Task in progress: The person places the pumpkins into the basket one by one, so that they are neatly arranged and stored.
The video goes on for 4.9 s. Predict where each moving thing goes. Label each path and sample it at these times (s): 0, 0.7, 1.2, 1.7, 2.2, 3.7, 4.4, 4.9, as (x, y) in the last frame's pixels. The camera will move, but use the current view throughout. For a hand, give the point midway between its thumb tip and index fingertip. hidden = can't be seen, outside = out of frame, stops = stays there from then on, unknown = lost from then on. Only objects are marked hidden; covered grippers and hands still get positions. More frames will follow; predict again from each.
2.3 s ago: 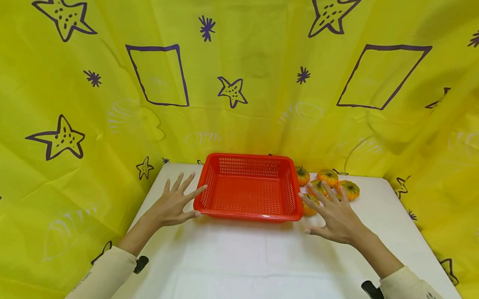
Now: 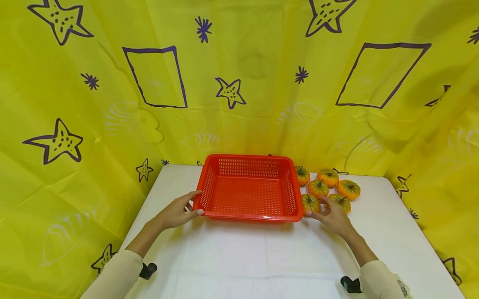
small orange pumpkin: (310, 204) (310, 205) (310, 205) (309, 207) (315, 208) (261, 187) (238, 192) (232, 192)
right hand: (317, 205) (315, 205) (314, 206) (314, 209) (324, 209) (268, 188) (245, 191) (238, 191)

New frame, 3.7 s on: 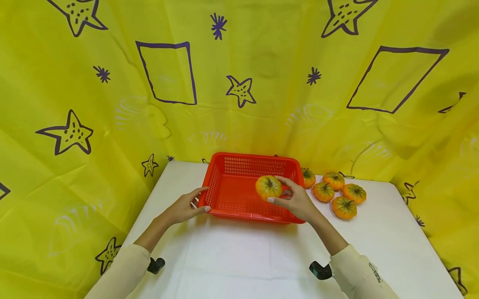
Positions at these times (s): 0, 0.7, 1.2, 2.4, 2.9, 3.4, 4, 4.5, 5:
small orange pumpkin: (269, 188) (246, 191) (239, 191) (227, 197) (226, 199) stops
right hand: (275, 189) (252, 190) (244, 190) (234, 197) (232, 200) (233, 201) (233, 203) (238, 197) (255, 187)

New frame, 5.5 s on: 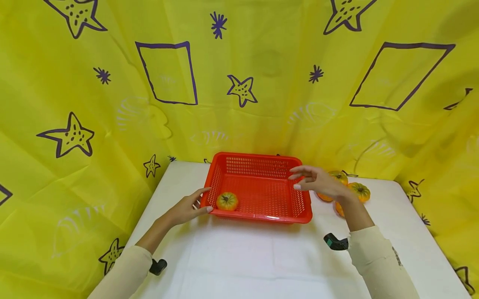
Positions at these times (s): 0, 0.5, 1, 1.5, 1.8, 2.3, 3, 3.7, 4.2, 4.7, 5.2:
small orange pumpkin: (346, 208) (346, 208) (346, 208) (346, 208) (348, 206) (348, 206) (351, 204) (338, 187) (316, 186) (293, 184) (280, 185)
right hand: (296, 180) (343, 185) (361, 198) (359, 205) (356, 207) (354, 208) (357, 205) (345, 189) (322, 186) (299, 185) (286, 186)

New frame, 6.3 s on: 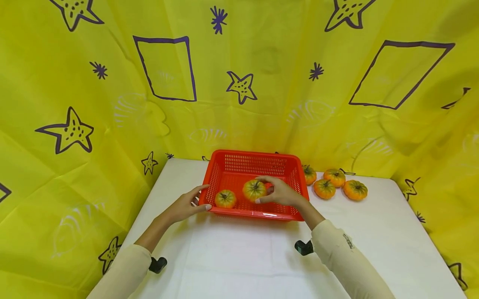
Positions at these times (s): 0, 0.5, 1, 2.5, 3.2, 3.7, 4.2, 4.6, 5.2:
small orange pumpkin: (254, 191) (252, 195) (249, 199) (251, 202) stops
right hand: (259, 191) (256, 195) (255, 199) (256, 203) (257, 202) (263, 194) (290, 182) (317, 182) (333, 186)

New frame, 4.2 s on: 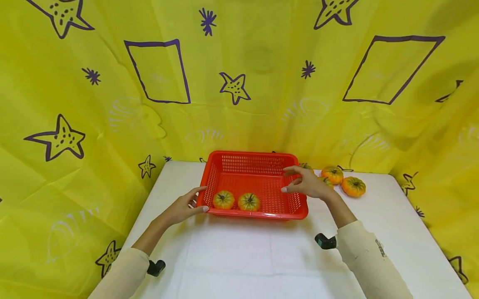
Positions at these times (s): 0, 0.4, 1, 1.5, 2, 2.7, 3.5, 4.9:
right hand: (286, 180) (313, 180) (330, 183) (332, 187) (331, 186) (328, 187) (330, 188) (334, 182)

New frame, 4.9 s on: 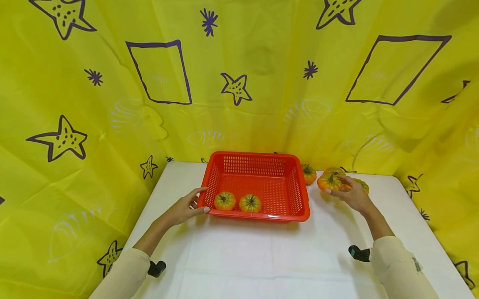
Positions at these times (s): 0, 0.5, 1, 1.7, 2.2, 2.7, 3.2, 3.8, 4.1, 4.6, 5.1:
small orange pumpkin: (329, 184) (329, 182) (326, 180) (315, 178) (303, 180) (291, 183) (282, 187) (275, 194) (271, 195) stops
right hand: (337, 183) (336, 182) (332, 179) (323, 177) (309, 180) (297, 184) (287, 187) (279, 194) (275, 194) (273, 195) (273, 198)

